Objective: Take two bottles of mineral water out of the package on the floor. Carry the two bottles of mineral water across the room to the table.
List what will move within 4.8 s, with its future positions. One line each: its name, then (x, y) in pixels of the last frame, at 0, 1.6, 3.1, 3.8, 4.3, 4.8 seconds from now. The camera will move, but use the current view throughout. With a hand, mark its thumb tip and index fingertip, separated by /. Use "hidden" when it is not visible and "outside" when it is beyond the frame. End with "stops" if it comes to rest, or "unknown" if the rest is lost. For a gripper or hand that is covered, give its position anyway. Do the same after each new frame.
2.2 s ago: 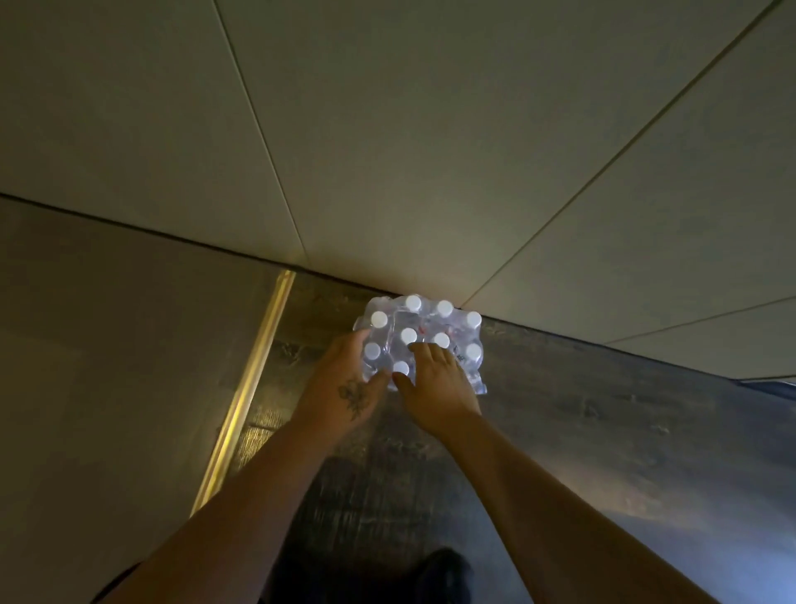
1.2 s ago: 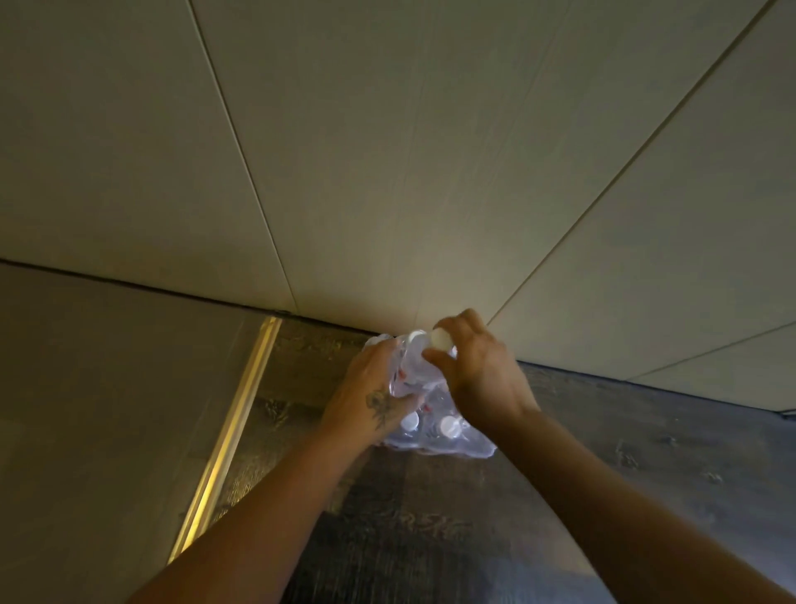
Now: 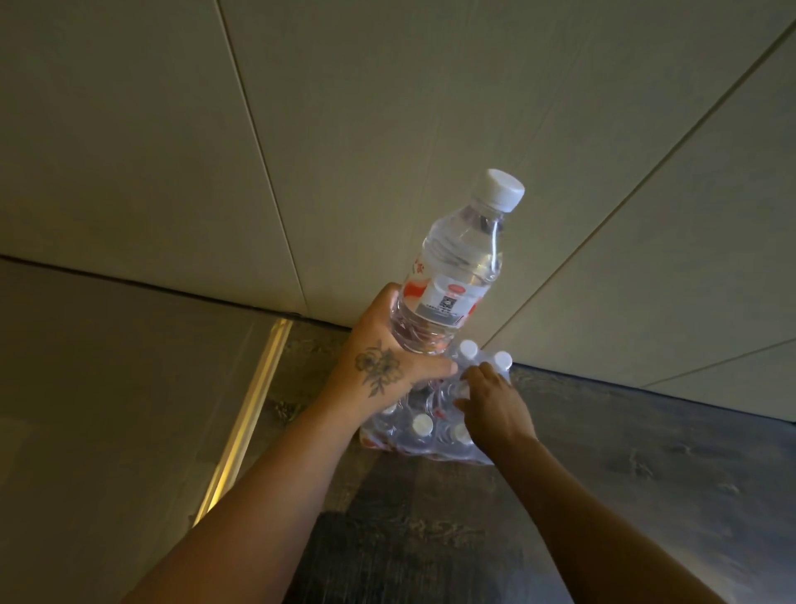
clear water bottle with red and white label: (450, 281) (469, 271) hidden hidden hidden hidden
left hand: (458, 372)/(429, 306) (497, 364)/(473, 303) unknown
right hand: (461, 397)/(463, 377) (457, 343)/(479, 334) unknown

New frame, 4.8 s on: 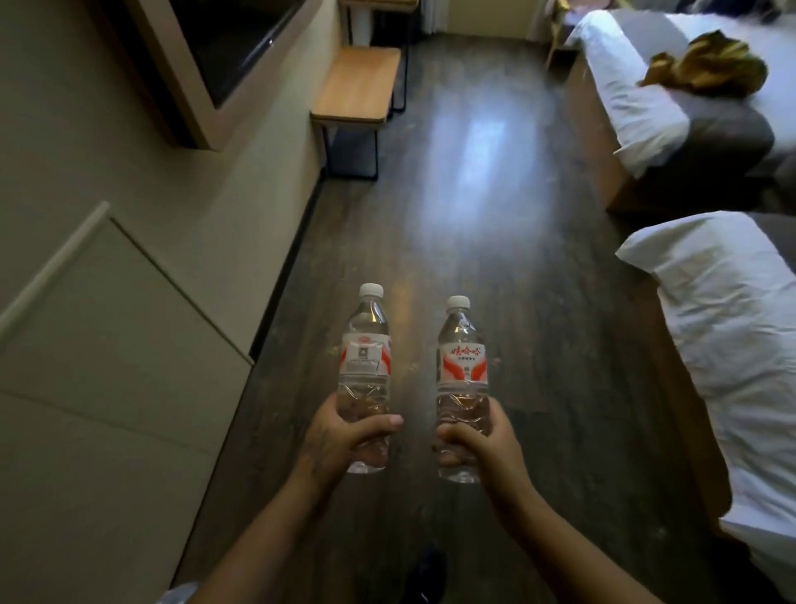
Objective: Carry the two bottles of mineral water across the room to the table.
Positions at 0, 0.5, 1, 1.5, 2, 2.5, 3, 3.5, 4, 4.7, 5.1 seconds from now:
clear water bottle with red and white label: (364, 376) (392, 226) (401, 109) (445, 36) (443, 2) outside outside outside outside outside outside
clear water bottle with red and white label: (461, 385) (473, 238) (463, 127) (487, 54) (476, 15) outside outside outside outside outside outside
left hand: (401, 423)/(384, 397) (418, 246)/(402, 253) (418, 120)/(407, 131) (457, 48)/(450, 51) (452, 5)/(447, 14) outside outside outside outside outside outside
right hand: (439, 435)/(452, 398) (456, 259)/(467, 255) (451, 139)/(458, 141) (478, 62)/(482, 67) (466, 19)/(471, 27) outside outside outside outside outside outside

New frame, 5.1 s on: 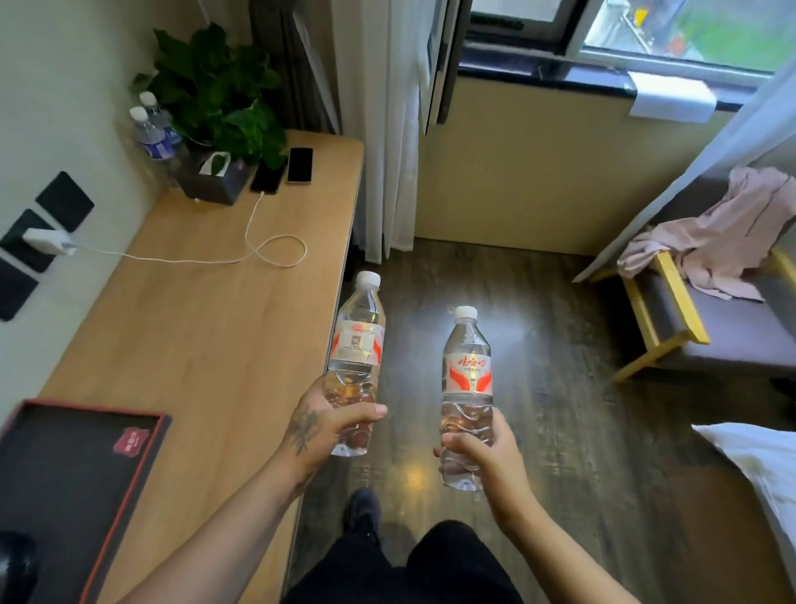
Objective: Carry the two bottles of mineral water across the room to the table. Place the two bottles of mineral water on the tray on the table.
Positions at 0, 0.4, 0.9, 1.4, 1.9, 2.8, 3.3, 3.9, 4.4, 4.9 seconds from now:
clear water bottle with red and white label: (356, 361) (344, 289) (239, 341) (120, 537) (54, 516) outside outside outside outside outside
clear water bottle with red and white label: (466, 395) (435, 296) (312, 282) (182, 415) (103, 415) outside outside outside outside outside
left hand: (383, 409)/(366, 389) (375, 320)/(357, 308) (298, 343)/(272, 353) (203, 488)/(176, 508) (128, 484)/(117, 499) outside (6, 449)/outside (14, 449)/outside (0, 444)/outside outside
right hand: (445, 442)/(456, 412) (423, 329)/(428, 315) (328, 315)/(318, 303) (232, 439)/(216, 428) (148, 443)/(139, 428) (28, 430)/outside outside (23, 436)/outside (35, 426)/outside outside

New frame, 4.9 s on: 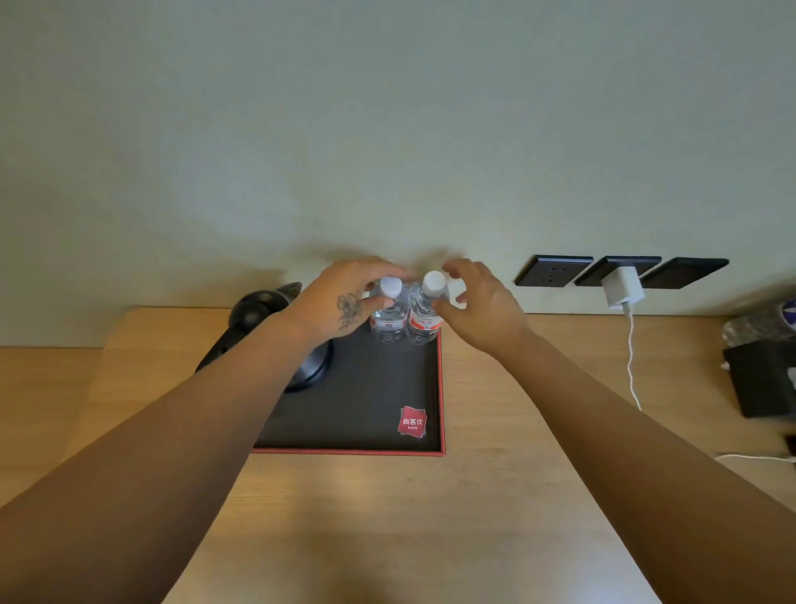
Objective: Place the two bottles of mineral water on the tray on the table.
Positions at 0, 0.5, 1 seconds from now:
left hand: (386, 299)/(402, 272) (392, 303)/(391, 281) (402, 304)/(390, 279)
right hand: (434, 299)/(444, 271) (426, 287)/(431, 276) (423, 284)/(432, 278)

